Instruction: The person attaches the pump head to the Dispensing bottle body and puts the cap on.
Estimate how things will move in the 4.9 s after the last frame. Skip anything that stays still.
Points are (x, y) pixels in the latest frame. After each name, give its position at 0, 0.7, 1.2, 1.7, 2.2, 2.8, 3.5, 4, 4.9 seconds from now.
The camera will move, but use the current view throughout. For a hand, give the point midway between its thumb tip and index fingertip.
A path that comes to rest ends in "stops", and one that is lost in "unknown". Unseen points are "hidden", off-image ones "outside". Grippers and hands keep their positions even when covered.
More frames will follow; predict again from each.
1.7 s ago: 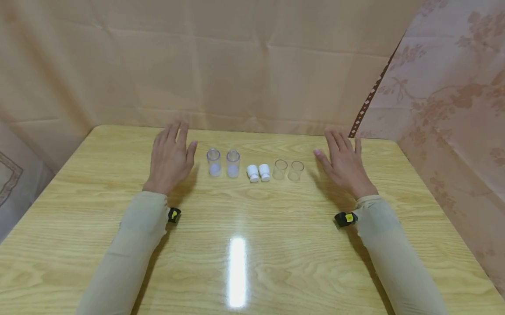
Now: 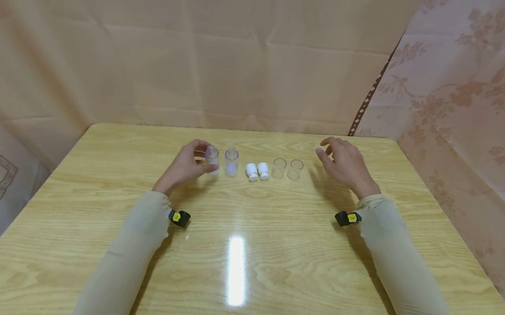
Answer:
right hand: (319, 146) (315, 146) (311, 148) (293, 159) (274, 166) (256, 172) (248, 168) (247, 169) (248, 173)

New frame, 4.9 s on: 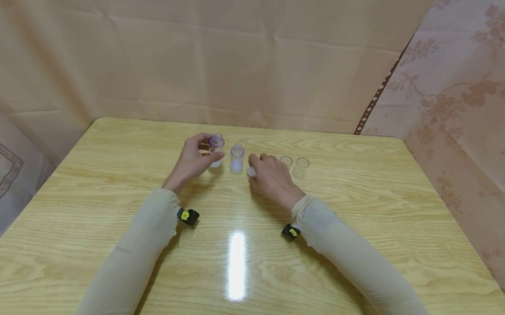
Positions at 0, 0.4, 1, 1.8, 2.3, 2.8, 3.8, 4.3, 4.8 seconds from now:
clear dispensing bottle body: (216, 151) (216, 147) (225, 145) (242, 158) (244, 160) (248, 163) (251, 168) stops
white pump head: (252, 171) (262, 165) (282, 154) (290, 154) (289, 156) (289, 156) (282, 157) (279, 160) (278, 162)
left hand: (222, 147) (222, 144) (233, 145) (250, 157) (252, 163) (254, 166) (258, 170) stops
right hand: (254, 171) (260, 165) (278, 153) (286, 154) (284, 157) (284, 159) (281, 159) (278, 161) (277, 164)

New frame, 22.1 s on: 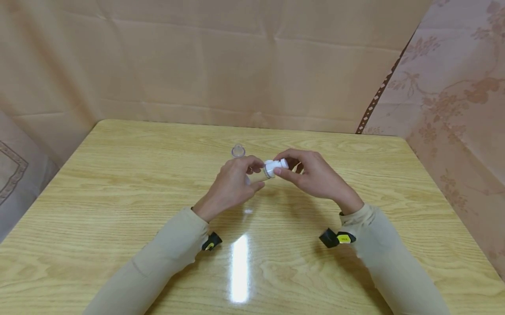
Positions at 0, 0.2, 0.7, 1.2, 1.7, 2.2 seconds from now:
right hand: (275, 168) (275, 168) (273, 169) (279, 165) (305, 153) unknown

